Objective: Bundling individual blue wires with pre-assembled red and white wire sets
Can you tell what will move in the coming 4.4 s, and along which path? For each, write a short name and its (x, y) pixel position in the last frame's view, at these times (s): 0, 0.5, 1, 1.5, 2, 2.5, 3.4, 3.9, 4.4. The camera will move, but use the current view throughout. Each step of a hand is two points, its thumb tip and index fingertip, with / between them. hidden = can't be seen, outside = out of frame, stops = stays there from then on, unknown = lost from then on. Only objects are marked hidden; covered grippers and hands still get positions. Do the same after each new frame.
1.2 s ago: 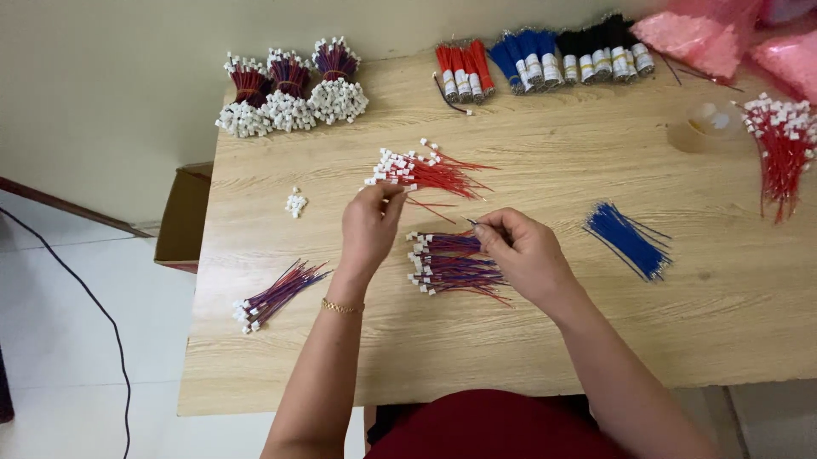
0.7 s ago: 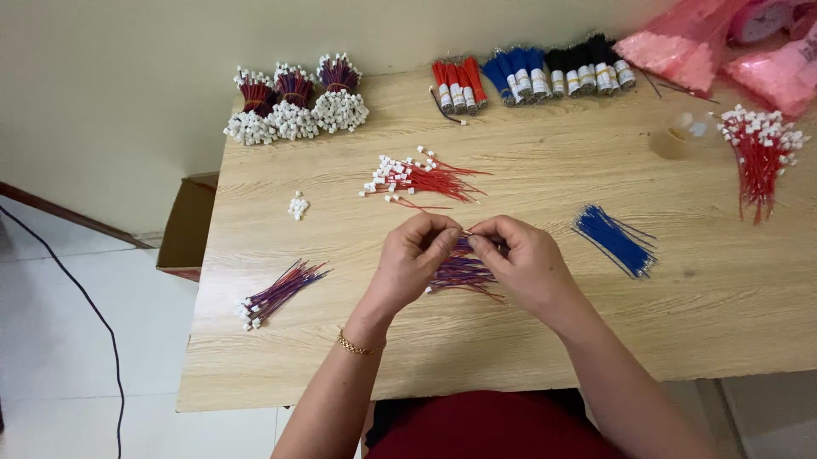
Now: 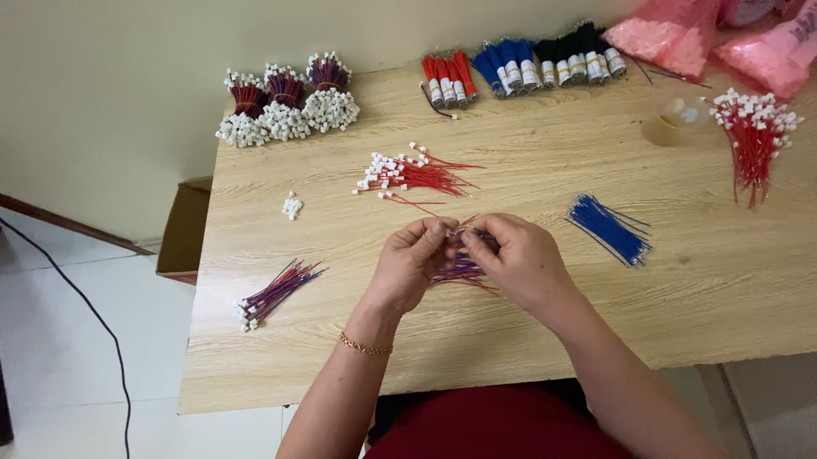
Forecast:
red wire with white connector: (465, 223) (462, 223) (454, 228) (452, 220) (454, 239) (454, 239) hidden hidden hidden
red wire with white connector: (416, 207) (416, 207) (416, 207) (416, 207) (416, 207) (385, 191) (446, 230) (443, 225) (440, 218)
single blue wire: hidden hidden hidden hidden hidden (460, 213) (456, 230) (451, 224) (448, 220)
left hand: (441, 223)/(453, 225) (439, 225)/(451, 227) (439, 224)/(449, 226) (440, 220)/(450, 220) (389, 193)/(387, 183) (391, 188)/(389, 185) (434, 221)/(448, 221) (433, 217)/(446, 217) (434, 217)/(442, 214)
right hand: (465, 235)/(467, 234) (462, 238)/(465, 238) (458, 232)/(464, 231) (451, 223)/(457, 223) (450, 227)/(456, 230) (460, 217)/(462, 217) (456, 233)/(462, 236) (453, 228)/(458, 232) (452, 222)/(454, 226)

